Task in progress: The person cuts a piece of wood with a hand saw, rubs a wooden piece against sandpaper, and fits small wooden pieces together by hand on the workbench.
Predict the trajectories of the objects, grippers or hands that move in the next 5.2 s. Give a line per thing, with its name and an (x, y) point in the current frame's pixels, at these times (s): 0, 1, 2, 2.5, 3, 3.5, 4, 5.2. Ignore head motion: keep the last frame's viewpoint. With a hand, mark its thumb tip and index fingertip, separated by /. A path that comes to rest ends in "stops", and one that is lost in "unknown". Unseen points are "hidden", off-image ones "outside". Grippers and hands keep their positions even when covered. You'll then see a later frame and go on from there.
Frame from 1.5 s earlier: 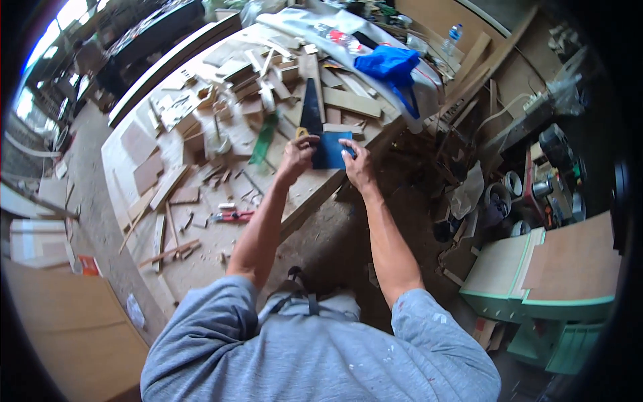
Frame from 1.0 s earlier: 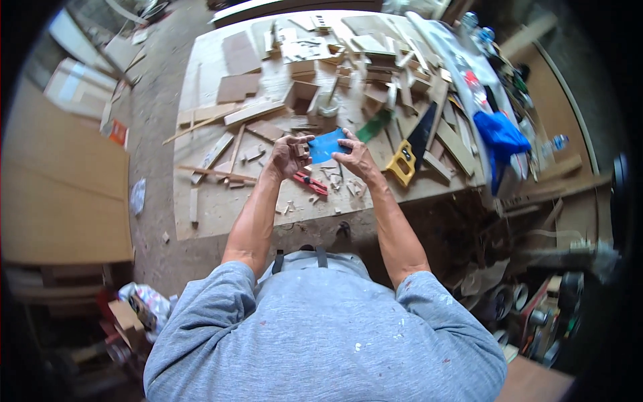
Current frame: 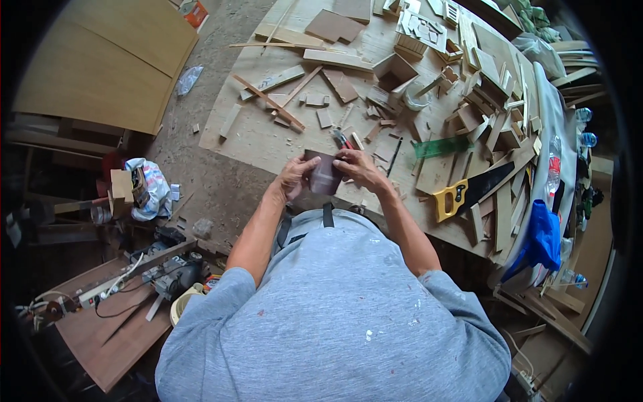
sandpaper sheet, brown with blue back: (323, 173) (284, 148) (288, 145) stops
small pale wooden block: (325, 132) (276, 141) (293, 149) hidden hidden hidden hidden hidden
left hand: (317, 158)/(322, 158) (277, 145)/(278, 131) (280, 157)/(286, 142) (281, 159)/(291, 141) stops
right hand: (334, 163)/(332, 161) (279, 147)/(282, 142) (290, 153)/(296, 142) (292, 156)/(293, 146) (299, 150)/(299, 144) (293, 158)/(294, 152) (299, 151)/(299, 146) (300, 146)/(301, 139)

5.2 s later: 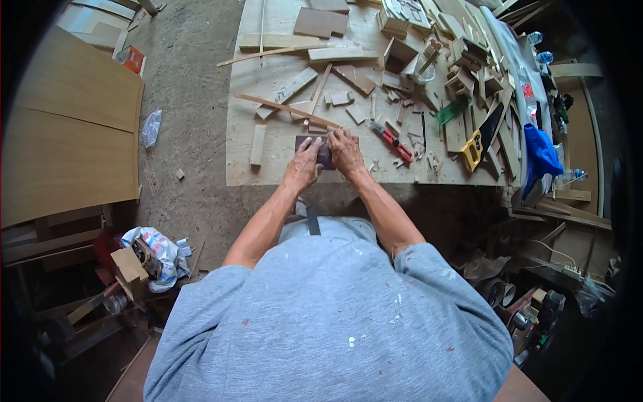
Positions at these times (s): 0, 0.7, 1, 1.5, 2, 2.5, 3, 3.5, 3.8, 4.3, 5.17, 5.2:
small pale wooden block: hidden (340, 150) (337, 153) (325, 150) (332, 151) hidden hidden hidden hidden hidden hidden hidden
left hand: (319, 170)/(319, 144) (317, 166)/(320, 147) (316, 160)/(321, 146) (328, 164)/(327, 154) (317, 167)/(321, 149) (317, 169)/(321, 150) (317, 168)/(321, 150) (316, 165)/(313, 143) (311, 167)/(306, 142) (307, 167)/(306, 140) (339, 170)/(339, 156) (342, 170)/(341, 157)
right hand: (332, 149)/(330, 143) (344, 153)/(336, 145) (345, 150)/(336, 150) (326, 151)/(326, 150) (331, 156)/(332, 145) (334, 157)/(326, 144) (334, 166)/(326, 155) (329, 142)/(325, 134) (325, 165)/(325, 162) (326, 155)/(324, 153) (378, 150)/(377, 143) (376, 149)/(374, 142)

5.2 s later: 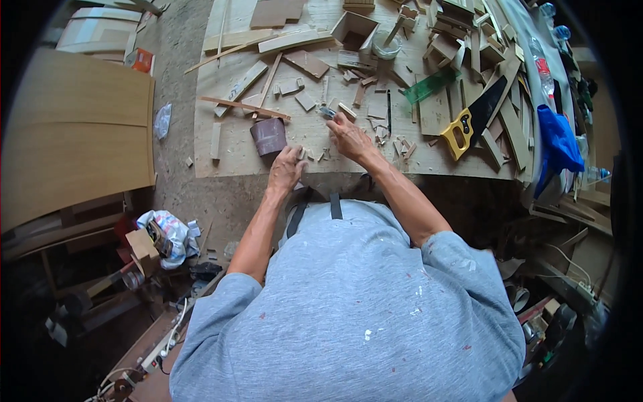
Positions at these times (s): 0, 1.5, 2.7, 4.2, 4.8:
sandpaper sheet, brown with blue back: (268, 136) (268, 140) (269, 142) (256, 143) (256, 143)
left hand: (298, 159)/(297, 146) (274, 158)/(270, 138) (272, 155)/(270, 135) (289, 125)/(286, 119) (238, 111)/(242, 106)
right hand: (333, 136)/(332, 129) (283, 151)/(275, 142) (285, 156)/(284, 153) (351, 139)/(349, 130) (290, 121)/(289, 110)

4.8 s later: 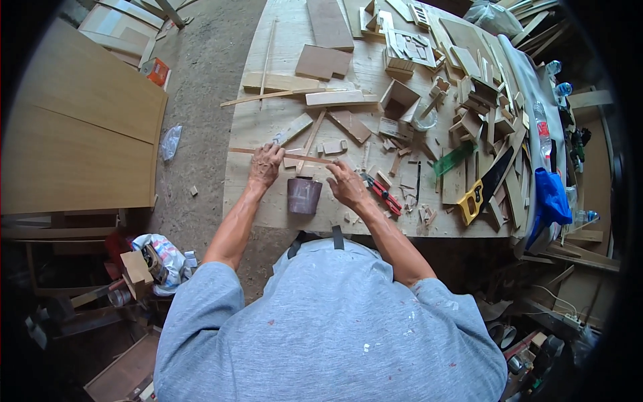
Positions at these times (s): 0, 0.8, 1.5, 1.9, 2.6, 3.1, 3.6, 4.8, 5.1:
long reddish wooden strip: (286, 156) (313, 126) (319, 114) (310, 78) (291, 80) stops
short thin wooden strip: (312, 138) (312, 132) (323, 113) (315, 76) (301, 74) stops
flat square plywood piece: (294, 158) (294, 158) (294, 158) (294, 158) (294, 158) (289, 157) (297, 154) (347, 193) (344, 196)
left hand: (277, 158)/(280, 153) (306, 149)/(301, 146) (298, 132)/(294, 129) (290, 94)/(290, 79) (299, 196)/(290, 185) (287, 158)/(277, 156) (304, 155)/(286, 142) (335, 186)/(342, 196) (331, 186)/(340, 192)
right hand: (331, 179)/(331, 168) (373, 186)/(375, 180) (377, 181)/(377, 177) (375, 185)/(377, 179) (347, 196)/(346, 189) (359, 195)/(361, 181) (345, 194)/(346, 183) (353, 188)/(354, 189) (349, 191)/(351, 189)

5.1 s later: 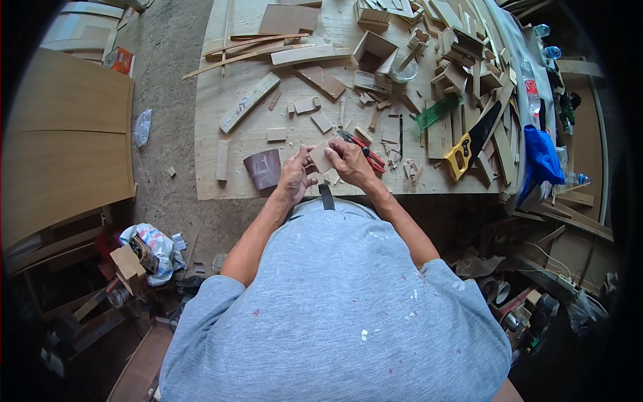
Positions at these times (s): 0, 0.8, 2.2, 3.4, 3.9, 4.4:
flat square plywood piece: (321, 157) (304, 162) (279, 149) (289, 157) (285, 170) (293, 164)
left hand: (306, 148)/(317, 153) (281, 173)/(270, 153) (282, 183)/(273, 158) unknown
right hand: (327, 151)/(328, 149) (302, 158)/(308, 157) (283, 164)/(286, 158) (292, 163)/(298, 162) (287, 168)/(295, 169) (296, 168)/(303, 163)

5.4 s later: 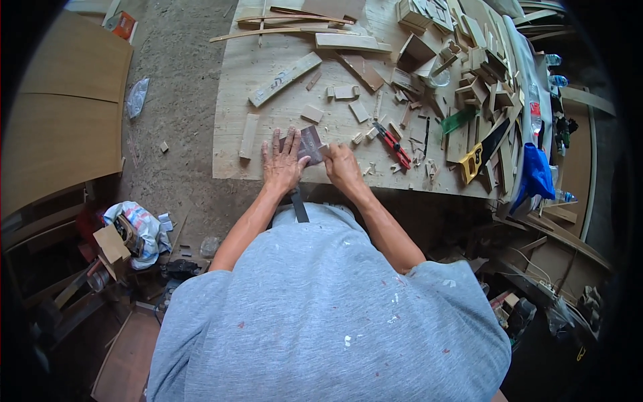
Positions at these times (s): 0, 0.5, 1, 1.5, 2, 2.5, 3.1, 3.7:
flat square plywood piece: (325, 151) (318, 149) (315, 145) (349, 144) (361, 141) (364, 141) (356, 139) (357, 151)
left hand: (307, 159)/(298, 131) (305, 161)/(300, 133) (306, 158)/(300, 129) (304, 154)/(304, 139) (351, 133)/(351, 134) (360, 138)/(356, 130) (352, 139)/(351, 128) (353, 143)/(353, 139)
right hand: (328, 155)/(331, 151) (314, 153)/(319, 158) (312, 145)/(316, 153) (340, 153)/(347, 160) (359, 152)/(355, 154) (378, 132)/(368, 140) (370, 133)/(362, 137) (371, 151)/(366, 155)

